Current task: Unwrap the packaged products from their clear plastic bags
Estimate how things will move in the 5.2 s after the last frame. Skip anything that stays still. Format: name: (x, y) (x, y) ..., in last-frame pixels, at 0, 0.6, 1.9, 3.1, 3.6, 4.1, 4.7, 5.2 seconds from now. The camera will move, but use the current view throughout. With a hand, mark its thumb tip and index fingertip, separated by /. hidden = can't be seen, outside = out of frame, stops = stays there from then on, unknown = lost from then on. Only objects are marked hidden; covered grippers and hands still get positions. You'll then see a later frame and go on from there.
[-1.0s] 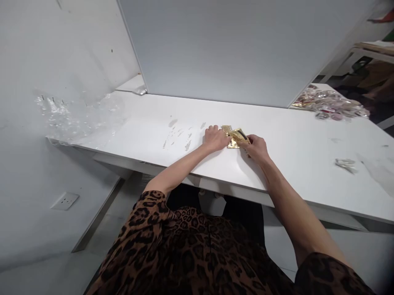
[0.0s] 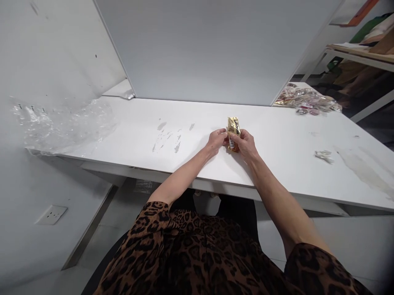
gold foil sachets: (233, 134) (224, 132) (283, 103) hidden hidden hidden hidden hidden
purple packets: hidden (126, 90) (126, 90) (126, 90) (125, 92) (146, 100) (182, 113) (190, 113)
silver foil packets: (128, 96) (128, 96) (128, 96) (128, 96) (132, 98) (154, 106) (191, 120) (194, 119)
clear plastic bag: hidden hidden (124, 91) (124, 91) (124, 92) (146, 99) (181, 112) (190, 112)
right hand: (229, 133)/(234, 134) (229, 133)/(232, 130) (284, 102)/(285, 106) (213, 159)/(202, 149) unknown

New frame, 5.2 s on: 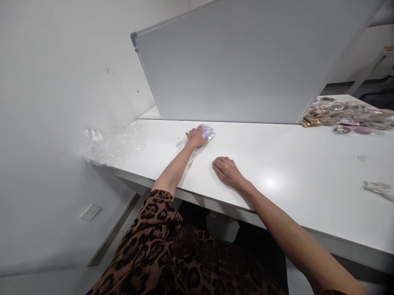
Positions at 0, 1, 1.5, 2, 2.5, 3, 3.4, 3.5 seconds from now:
purple packets: (206, 132) (230, 150) (242, 156) (233, 143) (238, 143) (243, 140) (254, 132) (255, 132)
silver foil packets: (209, 138) (201, 139) stops
clear plastic bag: (206, 131) (240, 143) (254, 140) (238, 131) (240, 139) (255, 136) (249, 130) (249, 129)
left hand: (208, 138)/(201, 127) (222, 136)/(239, 144) (241, 146)/(250, 154) (226, 139)/(235, 140) (229, 139)/(237, 141) (241, 150)/(225, 133) (214, 141)/(224, 139) (230, 145)/(234, 142)
right hand: (215, 166)/(213, 168) (234, 142)/(245, 127) (252, 133)/(260, 141) (249, 133)/(255, 131) (249, 133)/(250, 135) (256, 133)/(262, 137) (267, 131)/(270, 133) (266, 131)/(269, 133)

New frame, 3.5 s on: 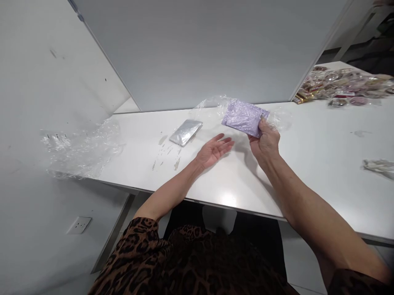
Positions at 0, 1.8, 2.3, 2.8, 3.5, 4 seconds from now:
purple packets: (245, 118) (221, 141) (219, 133) (221, 139) (220, 143) (235, 139)
clear plastic bag: (239, 115) (232, 138) (233, 160) (234, 165) (259, 155) (292, 134)
left hand: (219, 137)/(222, 132) (225, 137)/(225, 136) (213, 134)/(215, 131) (210, 125)/(224, 135) (211, 136)/(209, 140) (209, 138)/(208, 139)
right hand: (257, 115)/(261, 117) (237, 121)/(244, 129) (242, 119)/(242, 122) (232, 132)/(234, 135) (271, 122)/(274, 121) (353, 104)/(367, 93)

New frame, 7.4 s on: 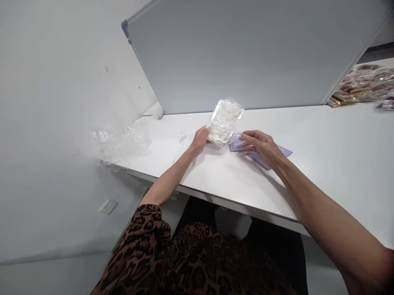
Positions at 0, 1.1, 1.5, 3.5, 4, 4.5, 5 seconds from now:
silver foil packets: (224, 122) (245, 145) hidden (231, 135) (231, 130) (245, 132) (238, 145)
clear plastic bag: (225, 120) (230, 154) hidden (230, 152) (234, 152) (237, 147) (229, 155)
left hand: (210, 126)/(214, 130) (236, 139)/(236, 148) unknown
right hand: (242, 136)/(243, 136) (224, 163)/(224, 165) (235, 147)/(232, 140) (236, 142)/(241, 131) unknown

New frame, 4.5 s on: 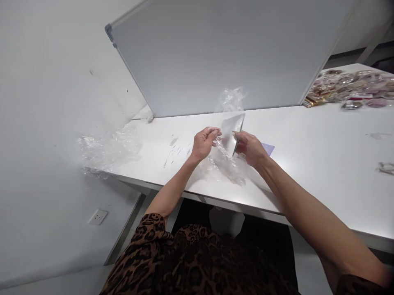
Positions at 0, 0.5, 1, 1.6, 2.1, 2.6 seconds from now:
silver foil packets: (232, 134) (226, 145) (230, 134) (229, 139) (238, 133) (232, 143)
clear plastic bag: (225, 147) (218, 156) (218, 161) (213, 132) (225, 127) (217, 129)
left hand: (220, 129)/(220, 131) (210, 127)/(211, 127) (220, 137)/(216, 141) (209, 120)/(209, 121) (208, 102)/(217, 101) (200, 111)/(205, 110)
right hand: (230, 132)/(230, 134) (225, 141)/(230, 136) (234, 132)/(235, 128) (236, 124)/(231, 129) (246, 118)/(229, 131) (240, 130)/(249, 125)

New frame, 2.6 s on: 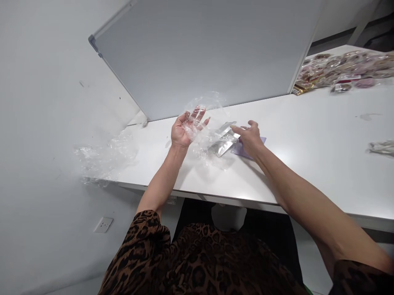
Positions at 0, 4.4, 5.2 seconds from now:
left hand: (188, 111)/(193, 110) (138, 155)/(133, 142) (115, 166)/(117, 163)

